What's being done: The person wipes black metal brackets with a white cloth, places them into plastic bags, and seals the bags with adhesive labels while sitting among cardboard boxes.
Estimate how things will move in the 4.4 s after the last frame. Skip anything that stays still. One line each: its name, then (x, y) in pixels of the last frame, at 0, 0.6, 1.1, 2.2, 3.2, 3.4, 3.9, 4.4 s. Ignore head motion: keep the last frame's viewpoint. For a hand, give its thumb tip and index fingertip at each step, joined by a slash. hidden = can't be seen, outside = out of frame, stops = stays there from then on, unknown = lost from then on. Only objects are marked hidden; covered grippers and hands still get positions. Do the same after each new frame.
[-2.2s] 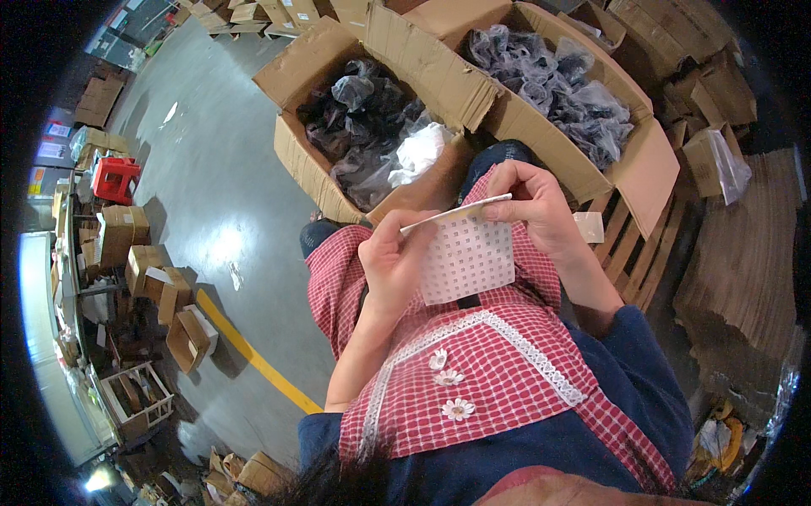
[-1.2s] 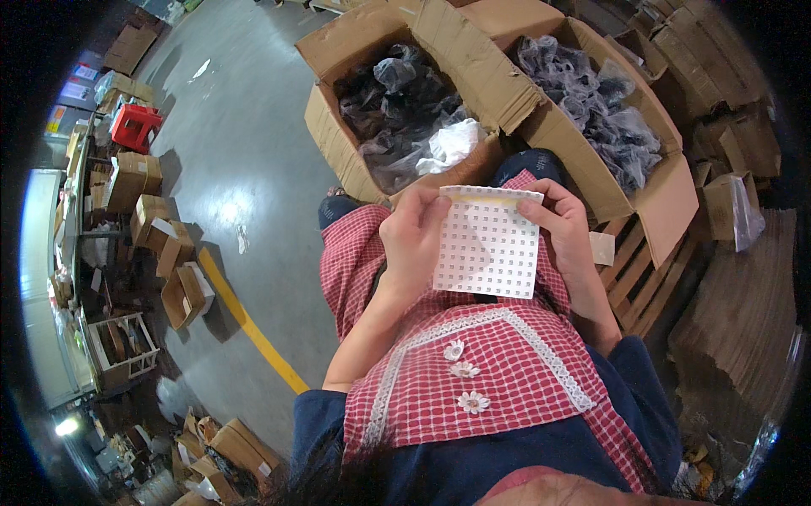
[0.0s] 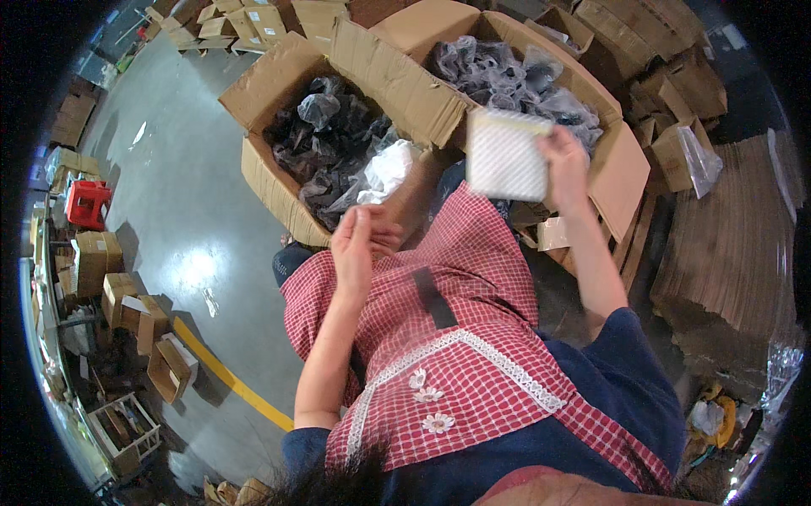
white sheet of adhesive labels: (508, 156) (555, 122) stops
white cloth: (387, 171) (368, 176) (358, 178) stops
bunch of black metal brackets: hidden (397, 168) hidden hidden (389, 201) (374, 197) (330, 243) (333, 242)
clear plastic bag: hidden (377, 156) hidden hidden (363, 200) (343, 194) (292, 234) (288, 234)
left hand: (361, 209)/(382, 211) (347, 230)/(341, 226) (329, 233)/(333, 230) (342, 241)/(343, 236) (338, 237)/(346, 233) (335, 225)/(349, 226) (316, 216)/(342, 207) (315, 217)/(337, 210)
right hand: (537, 142)/(536, 133) (409, 162)/(396, 149) (383, 221)/(350, 198) (411, 186)/(397, 175) (388, 197)/(390, 190) (374, 184)/(372, 179) (364, 250)/(328, 226) (358, 244)/(338, 232)

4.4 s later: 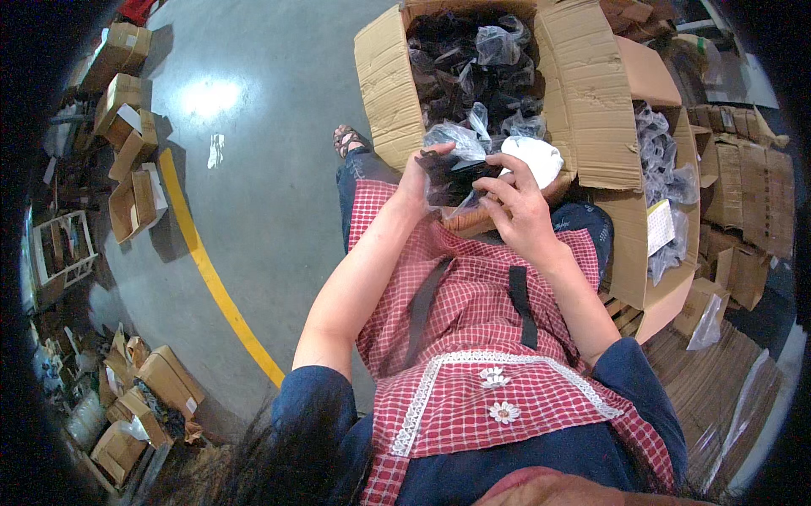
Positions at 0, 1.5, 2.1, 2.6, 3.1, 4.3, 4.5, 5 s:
white cloth: (533, 161) (533, 161) (533, 161) (529, 164) (501, 184) (537, 120) (491, 149) (561, 179)
bunch of black metal brackets: (456, 178) (531, 169) (509, 219) (488, 168) (467, 185) (480, 152) (463, 174) (483, 161)
clear plastic bag: (456, 158) (479, 148) (456, 102) stops
left hand: (444, 142)/(465, 148) (451, 149)/(458, 153) (488, 260)/(512, 223) (498, 198)/(493, 174) (489, 193)/(482, 168) (470, 179)/(455, 145) (470, 189)/(460, 158) (479, 185)/(469, 165)
right hand: (490, 202)/(483, 181) (532, 158)/(540, 149) (511, 240)/(513, 165) (533, 140)/(534, 119) (511, 153)/(503, 145) (535, 143)/(535, 109) (484, 170)/(471, 139) (567, 149)/(559, 144)

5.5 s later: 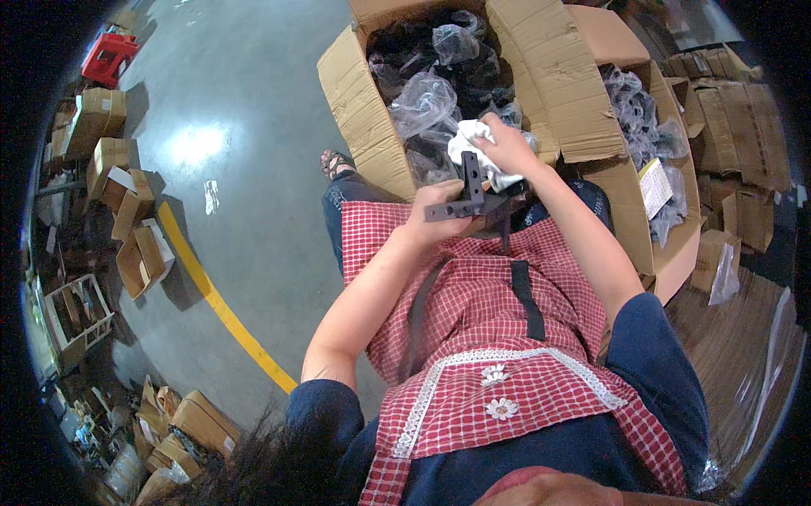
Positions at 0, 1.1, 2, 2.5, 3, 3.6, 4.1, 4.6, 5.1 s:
white cloth: (479, 149) (480, 155) (488, 182) (484, 200) (487, 219) (495, 230) (505, 106) stops
bunch of black metal brackets: (470, 199) (464, 195) (487, 228) (482, 232) (478, 240) (476, 250) (462, 178) (491, 219) (468, 214)
left hand: (477, 213)/(479, 198) (469, 199)/(465, 180) (477, 236)/(477, 209) (465, 234)/(460, 218) (460, 240)/(461, 221) (463, 233)/(460, 212) (463, 201)/(460, 181) (513, 244)/(509, 219) (486, 232)/(484, 210)
right hand: (474, 136)/(481, 121) (479, 181)/(479, 130) (492, 217)/(483, 169) (507, 224)/(490, 221) (506, 234)/(487, 233) (485, 210)/(457, 210) (527, 211)/(519, 142) (511, 225)/(509, 188) (510, 252)/(504, 231)

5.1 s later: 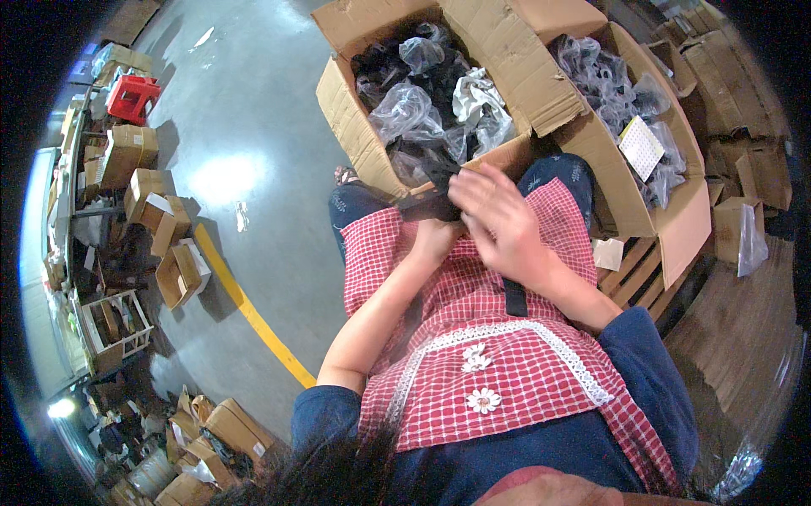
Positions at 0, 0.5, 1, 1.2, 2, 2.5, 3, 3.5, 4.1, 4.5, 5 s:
bunch of black metal brackets: (437, 196) (440, 188) (475, 206) (494, 212) (461, 209) (440, 202) (452, 216) (457, 215) (444, 202) (451, 203) (474, 196)
left hand: (468, 216)/(465, 195) (461, 212)/(452, 191) (480, 233)/(450, 177) (482, 237)/(463, 173) (445, 221)/(469, 169) (424, 179)/(449, 177) (429, 202)/(468, 170) (450, 223)/(465, 175) (459, 215)/(454, 181) (462, 221)/(456, 184) (464, 230)/(469, 194)
right hand: (472, 223)/(456, 199) (539, 187)/(526, 144) (478, 204)/(468, 187) (489, 213)/(475, 196) (484, 218)/(458, 215) (508, 177)/(500, 161) (483, 250)/(480, 215) (508, 229)/(508, 216) (497, 221)/(506, 215) (505, 226)/(522, 221) (548, 211)/(569, 207)

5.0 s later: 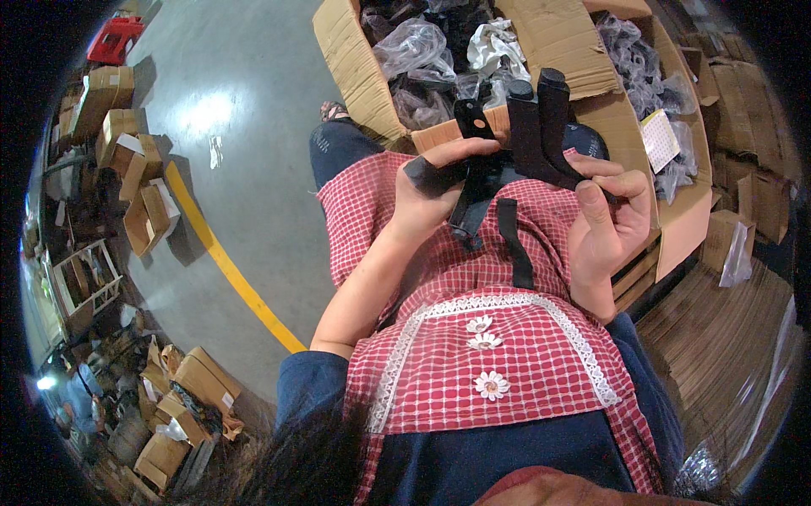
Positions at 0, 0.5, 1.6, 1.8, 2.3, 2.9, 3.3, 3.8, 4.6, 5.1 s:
bunch of black metal brackets: (497, 149) (481, 156) (476, 159) (476, 160) (487, 142) (500, 140) (512, 137) (500, 141) (526, 174) (492, 144)
left hand: (474, 184)/(487, 146) (491, 188)/(493, 130) (477, 164)/(485, 161) (463, 145)/(482, 163) (484, 152)/(483, 144) (499, 141)/(486, 123) (496, 132)/(491, 121) (509, 145)/(495, 117) (531, 211)/(515, 210) (504, 186)/(506, 177)
right hand: (584, 183)/(605, 185) (547, 180)/(568, 178) (489, 195)/(499, 157) (497, 185)/(503, 145) (490, 168)/(503, 126) (501, 176)/(510, 123) (505, 159)/(519, 122) (490, 187)/(500, 132) (557, 194)/(526, 142) (503, 166)/(491, 125)

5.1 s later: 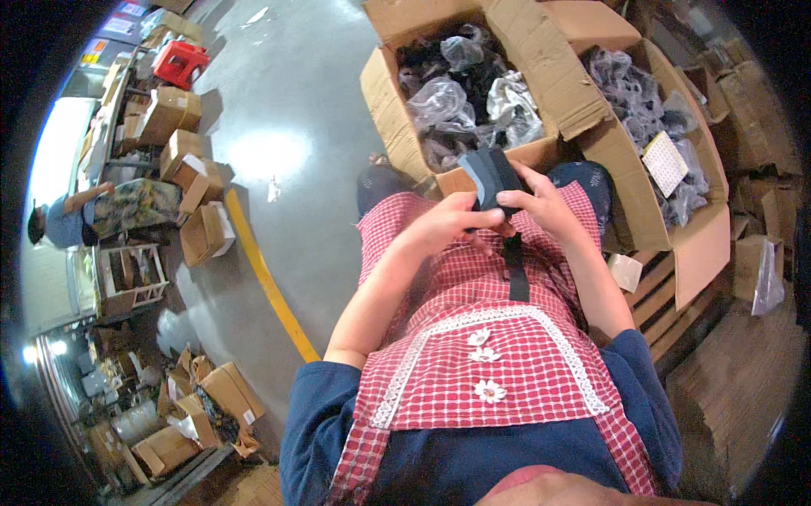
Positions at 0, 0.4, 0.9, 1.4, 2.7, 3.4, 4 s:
white sheet of adhesive labels: (664, 163) (664, 163) (660, 158) (655, 144) (525, 208) (513, 206) (514, 210)
bunch of black metal brackets: (492, 180) (490, 173) (417, 152) (433, 156) (444, 170) (425, 159) (430, 160)
left hand: (500, 213)/(508, 209) (491, 188)/(498, 201) (436, 160)/(441, 166) (450, 168)/(453, 171) (479, 200)/(489, 193) (448, 182)/(463, 177) (440, 174)/(459, 170)
right hand: (500, 197)/(494, 165) (499, 173)/(490, 157) (653, 133)/(661, 129) (666, 146)/(673, 133) (563, 191)/(562, 156) (549, 192)/(546, 157) (552, 194)/(548, 166)

